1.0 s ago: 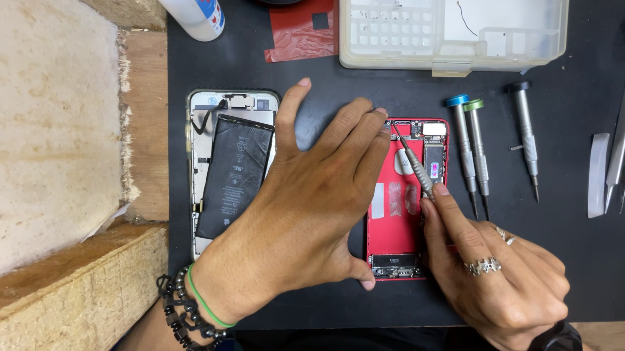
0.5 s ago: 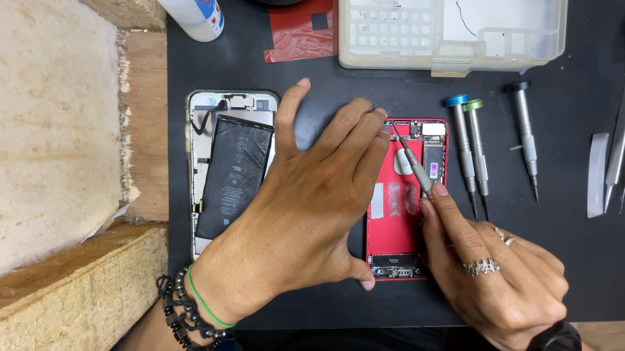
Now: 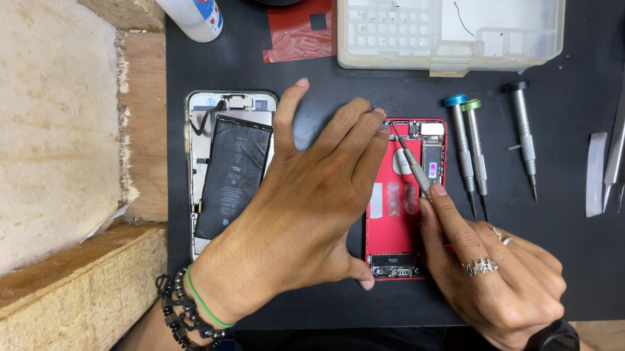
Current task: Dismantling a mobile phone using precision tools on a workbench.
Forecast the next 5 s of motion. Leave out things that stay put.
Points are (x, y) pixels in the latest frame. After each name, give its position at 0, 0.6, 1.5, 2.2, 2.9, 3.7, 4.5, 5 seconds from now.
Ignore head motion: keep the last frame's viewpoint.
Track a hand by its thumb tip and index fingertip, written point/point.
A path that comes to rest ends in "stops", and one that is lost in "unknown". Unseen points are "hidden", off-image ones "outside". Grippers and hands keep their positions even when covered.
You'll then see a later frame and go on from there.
left hand: (363, 294)/(375, 145) (365, 294)/(377, 146) (367, 301)/(380, 140) (366, 299)/(379, 138) (367, 300)/(376, 141) (367, 298)/(379, 145) (370, 306)/(378, 155) (369, 304)/(382, 148)
right hand: (428, 189)/(438, 189) (423, 190)/(436, 191) (431, 179)/(445, 167) (404, 176)/(444, 168) (415, 173)/(433, 169) (412, 177)/(434, 174) (411, 169)/(437, 175) (409, 167)/(435, 179)

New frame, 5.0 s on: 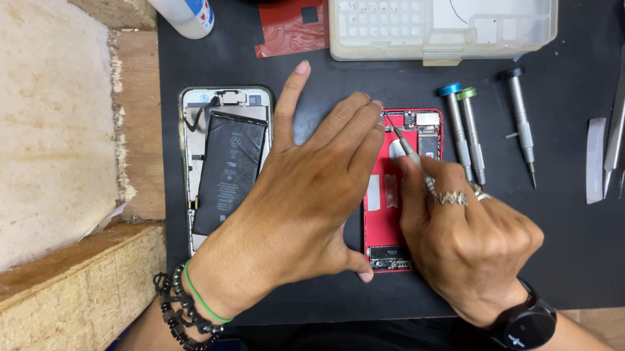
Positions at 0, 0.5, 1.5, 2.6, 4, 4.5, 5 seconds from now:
silver precision screwdriver with red cap: (415, 160) (420, 159) (415, 153) (580, 137) (542, 63) (529, 64) (492, 93)
opened red phone housing: (402, 191) (404, 192) (406, 190) (421, 208) (406, 186) (403, 188) (401, 189)
left hand: (368, 293)/(373, 135) (368, 297)/(374, 138) (372, 296)/(373, 139) (450, 273)/(398, 129) (385, 287)/(381, 83) (379, 265)/(409, 83) (373, 276)/(404, 78)
right hand: (402, 156)/(429, 167) (408, 157)/(430, 162) (411, 153)/(427, 164) (554, 122)/(558, 134) (513, 47)/outside (508, 55)/outside (455, 91)/(572, 86)

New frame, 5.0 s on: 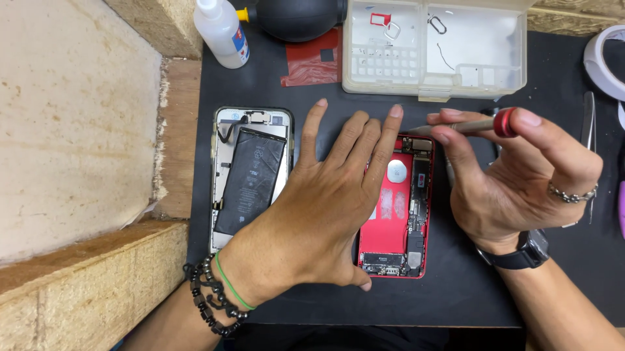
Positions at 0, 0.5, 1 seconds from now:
silver precision screwdriver with red cap: (466, 127) (468, 140) (449, 162)
left hand: (369, 292)/(396, 112) (355, 285)/(399, 110) (362, 290)/(392, 110)
right hand: (438, 125)/(523, 122) (517, 143)/(465, 137) (431, 162)/(485, 176)

